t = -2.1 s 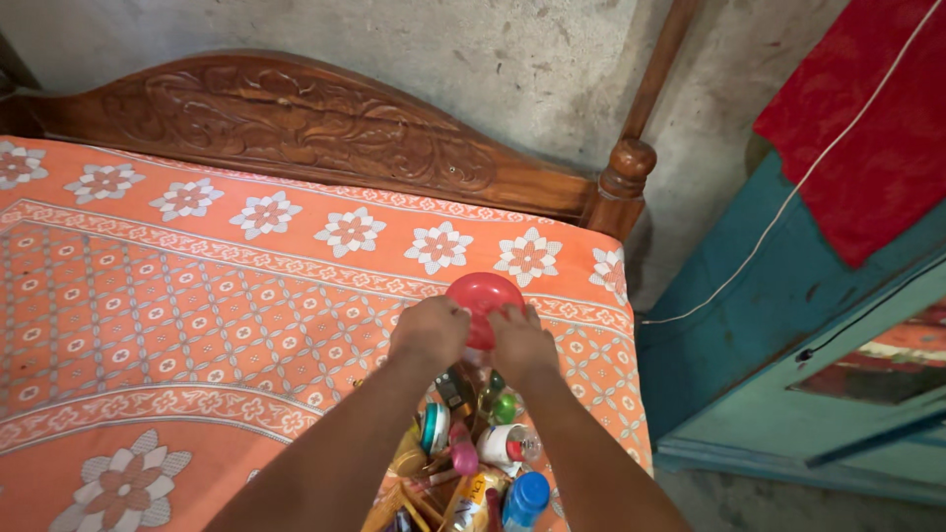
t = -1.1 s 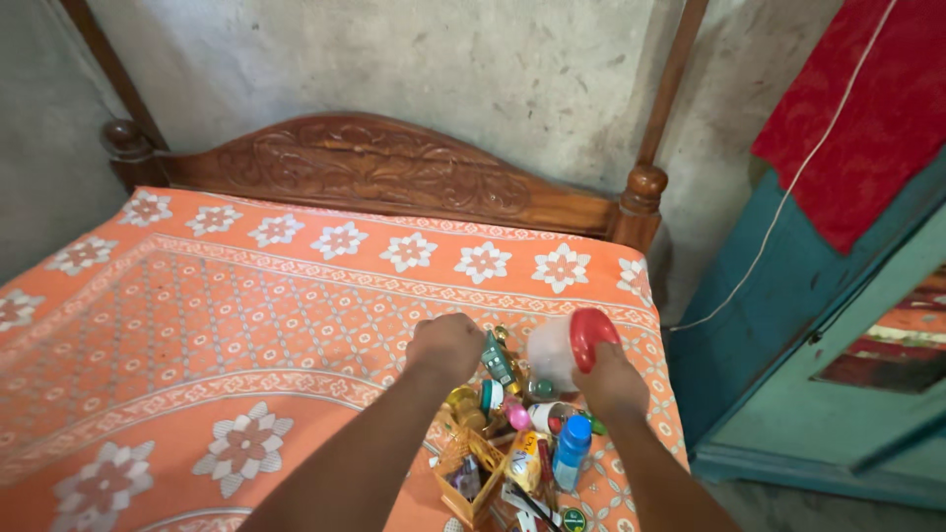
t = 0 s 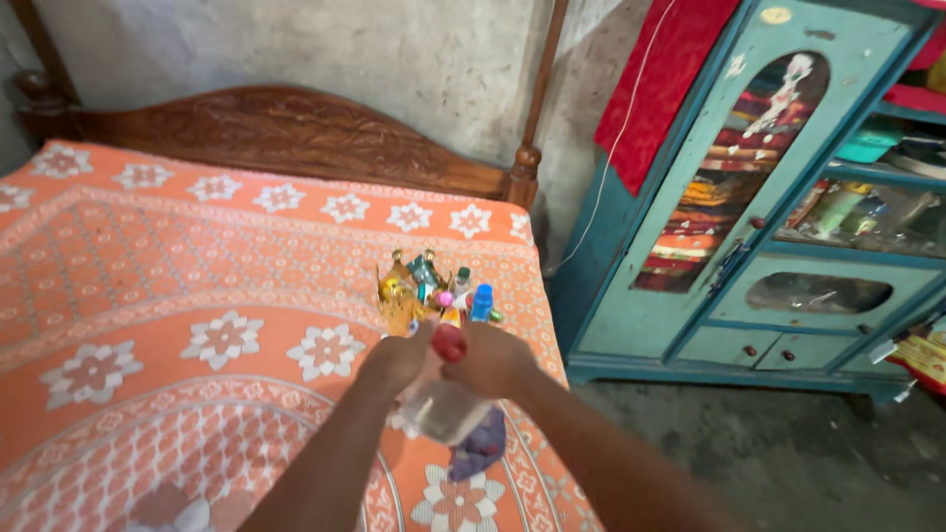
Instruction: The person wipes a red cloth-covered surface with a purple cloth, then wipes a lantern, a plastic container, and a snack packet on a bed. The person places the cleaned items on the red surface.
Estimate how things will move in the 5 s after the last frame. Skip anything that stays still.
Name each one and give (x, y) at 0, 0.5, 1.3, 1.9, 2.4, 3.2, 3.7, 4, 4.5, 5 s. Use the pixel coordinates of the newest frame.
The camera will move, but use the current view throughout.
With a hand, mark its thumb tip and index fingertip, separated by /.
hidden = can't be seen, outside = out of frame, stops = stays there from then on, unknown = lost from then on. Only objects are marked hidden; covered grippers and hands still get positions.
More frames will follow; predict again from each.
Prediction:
clear plastic container with red lid: (443, 392) (388, 398) (408, 398) (423, 404) (425, 398) (421, 396) (430, 405) (417, 430) (412, 403) (408, 389)
purple cloth: (480, 443) (480, 443) (472, 418) (423, 381) (442, 404) (414, 414) (475, 379) (405, 375) (425, 369) (425, 395)
left hand: (428, 324)/(412, 362) (363, 398)/(359, 391) (375, 369)/(370, 364) (405, 370)/(405, 359) (405, 370)/(399, 359) (401, 368)/(396, 357) (399, 369)/(401, 359) (399, 369)/(409, 363) (410, 364)/(396, 350) (384, 362)/(372, 356)
right hand: (447, 373)/(462, 356) (367, 468)/(373, 423) (485, 429)/(487, 410) (425, 405)/(425, 389) (458, 428)/(460, 414) (432, 451)/(426, 430) (478, 381)/(486, 355) (410, 378)/(401, 348) (426, 366)/(433, 339) (428, 398)/(441, 371)

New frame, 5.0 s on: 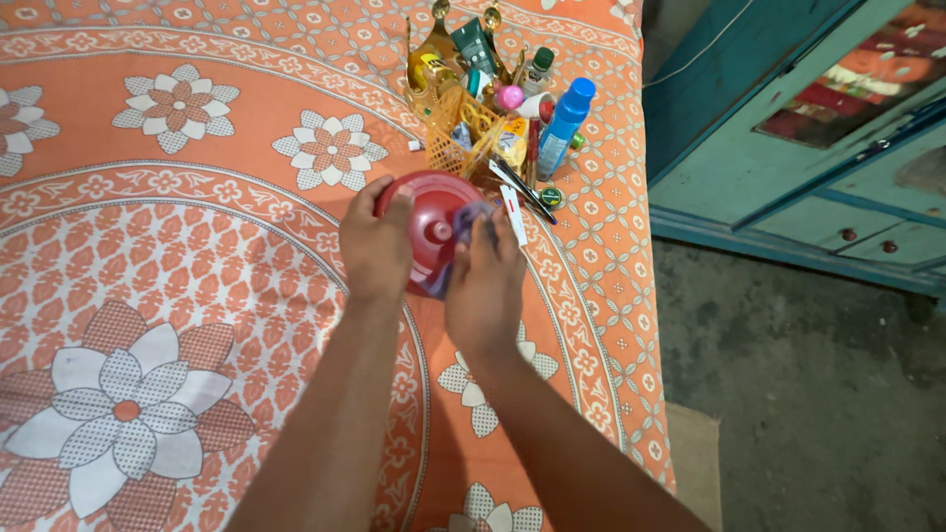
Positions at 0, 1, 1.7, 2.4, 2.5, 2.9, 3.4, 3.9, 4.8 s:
clear plastic container with red lid: (433, 231) (418, 274) (378, 240) (381, 286) (382, 291) (397, 265) (397, 267) (523, 262) (500, 262)
purple cloth: (460, 244) (458, 263) (375, 284) (389, 210) (393, 211) (422, 263) (448, 306) (545, 327) (529, 229)
left hand: (405, 192)/(389, 181) (426, 246)/(408, 191) (367, 195)/(360, 197) (386, 192)/(401, 196) (384, 191)/(401, 205) (384, 201)/(389, 189) (388, 187)/(382, 204) (510, 255)/(485, 198) (515, 243)/(495, 202)
right hand: (460, 247)/(481, 216) (476, 265)/(475, 225) (395, 284)/(401, 231) (387, 237)/(397, 187) (392, 242)/(401, 191) (428, 200)/(432, 199) (471, 257)/(442, 282) (565, 280)/(552, 282) (525, 274)/(542, 236)

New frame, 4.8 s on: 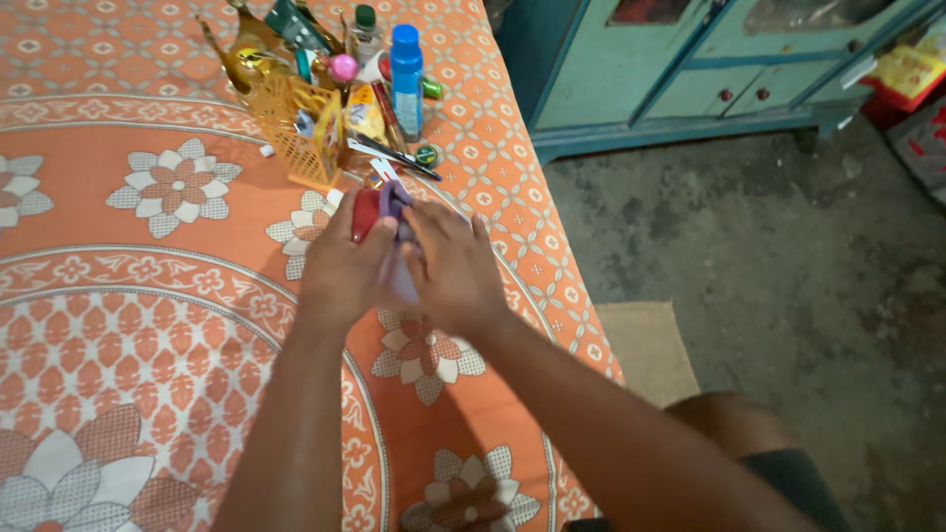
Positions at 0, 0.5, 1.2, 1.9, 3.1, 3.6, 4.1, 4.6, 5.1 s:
clear plastic container with red lid: (386, 248) (409, 258) (420, 253) (407, 278) (415, 258) (429, 267) (407, 240) (391, 248) (389, 254)
purple cloth: (395, 207) (407, 204) (420, 204) (470, 312) (443, 239) (493, 310) (485, 316) (388, 215) (407, 264)
left hand: (390, 225)/(362, 190) (386, 208)/(363, 183) (382, 216)/(380, 190) (388, 225)/(381, 245) (390, 236)/(385, 201) (376, 225)/(341, 238) (384, 218)/(359, 177) (350, 193)/(368, 187) (367, 211)/(356, 198)
right hand: (407, 252)/(412, 210) (421, 205)/(421, 197) (413, 172)/(416, 194) (477, 242)/(449, 263) (425, 185)/(428, 206) (494, 241)/(479, 256) (481, 256)/(490, 252) (387, 273)/(388, 226) (433, 302)/(414, 279)

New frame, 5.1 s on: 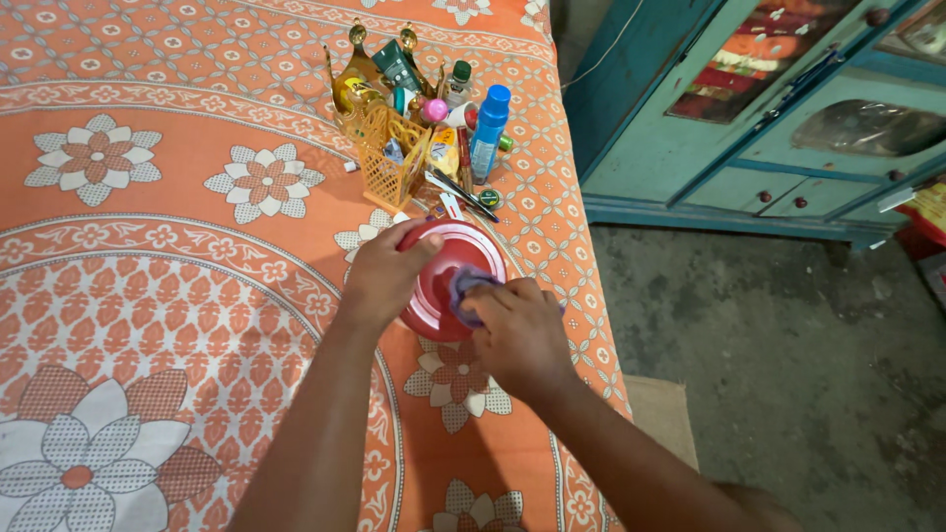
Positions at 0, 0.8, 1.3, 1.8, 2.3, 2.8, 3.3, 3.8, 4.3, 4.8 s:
clear plastic container with red lid: (448, 279) (451, 286) (435, 272) (411, 257) (407, 130) outside outside outside hidden outside
purple cloth: (470, 293) (479, 226) (483, 279) (491, 308) (467, 326) (467, 326) hidden hidden hidden hidden
left hand: (441, 238)/(427, 223) (458, 258)/(437, 231) (426, 238)/(415, 237) (382, 226)/(378, 235) (355, 115)/(358, 141) outside outside unknown
right hand: (482, 332)/(470, 307) (463, 251)/(483, 203) (478, 259)/(500, 266) (489, 282)/(501, 280) (401, 237)/(455, 122) outside outside unknown

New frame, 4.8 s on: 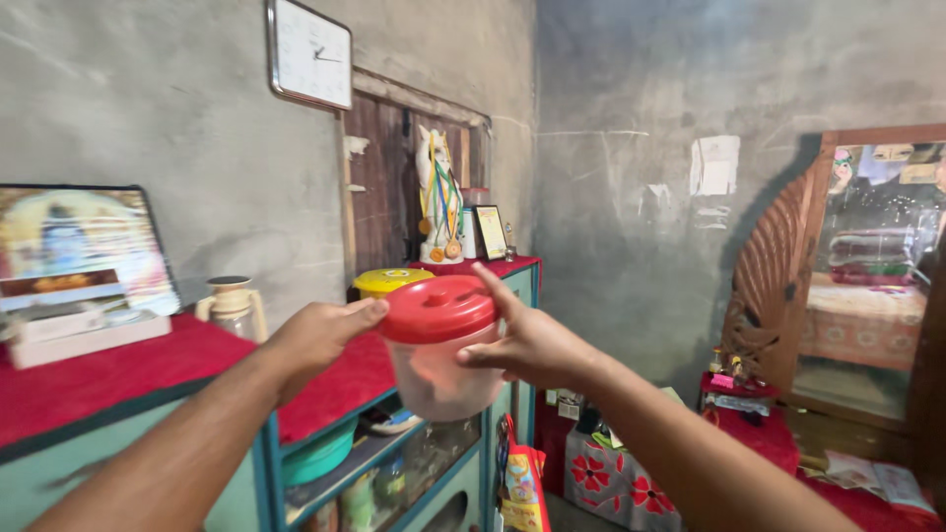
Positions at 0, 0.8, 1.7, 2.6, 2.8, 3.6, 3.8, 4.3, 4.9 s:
clear plastic container with red lid: (442, 344) (324, 302) (280, 340) (289, 336) (289, 336) (289, 336) (289, 336) (289, 336) hidden
left hand: (381, 304)/(383, 311) (284, 281)/(272, 291) (253, 313)/(236, 320) (339, 322)/(329, 323) (372, 366)/(363, 368) outside/(545, 529) outside unknown
right hand: (464, 360)/(485, 271) (344, 298)/(343, 262) (298, 336)/(301, 309) (366, 329)/(369, 295) (400, 373)/(408, 333) outside/(567, 514) outside unknown

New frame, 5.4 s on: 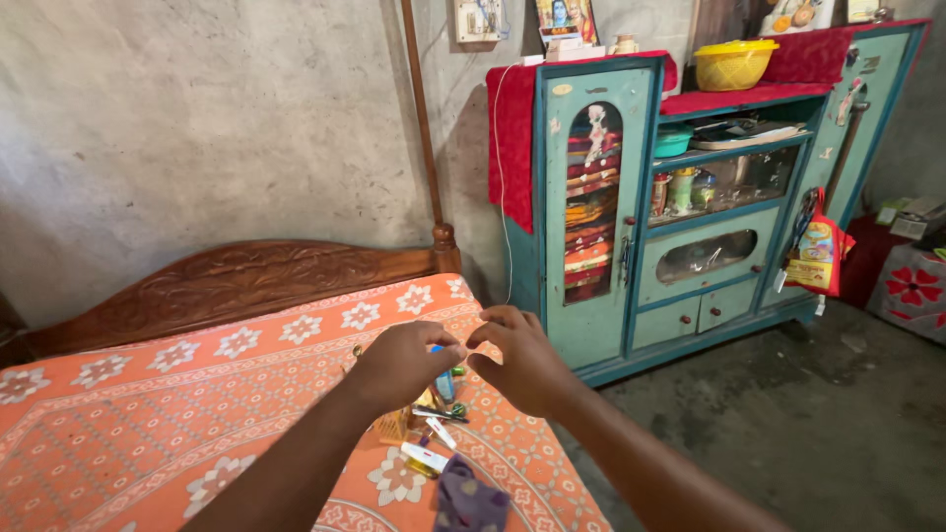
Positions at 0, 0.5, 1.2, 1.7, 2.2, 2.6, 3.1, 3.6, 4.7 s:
purple cloth: (470, 499) (470, 499) (484, 495) (524, 463) (539, 455) (500, 420) (513, 460) (499, 450) (524, 467)
orange mesh holder with yellow picture: (392, 424) (392, 424) (401, 367) (443, 420) (486, 444) (479, 447) (482, 442) (476, 433) (490, 440)
left hand: (460, 355)/(455, 353) (452, 376)/(416, 354) (423, 367)/(378, 365) (440, 410)/(426, 413) (473, 408)/(461, 423) (477, 413)/(461, 429) (472, 412)/(447, 426) (471, 407)/(464, 419) (490, 415)/(455, 418)
right hand: (473, 363)/(474, 344) (490, 395)/(489, 384) (503, 488)/(490, 439) (531, 452)/(524, 422) (539, 445)/(543, 409) (484, 437)/(482, 406) (502, 459)/(495, 437) (494, 464)/(484, 430) (520, 458)/(517, 447)

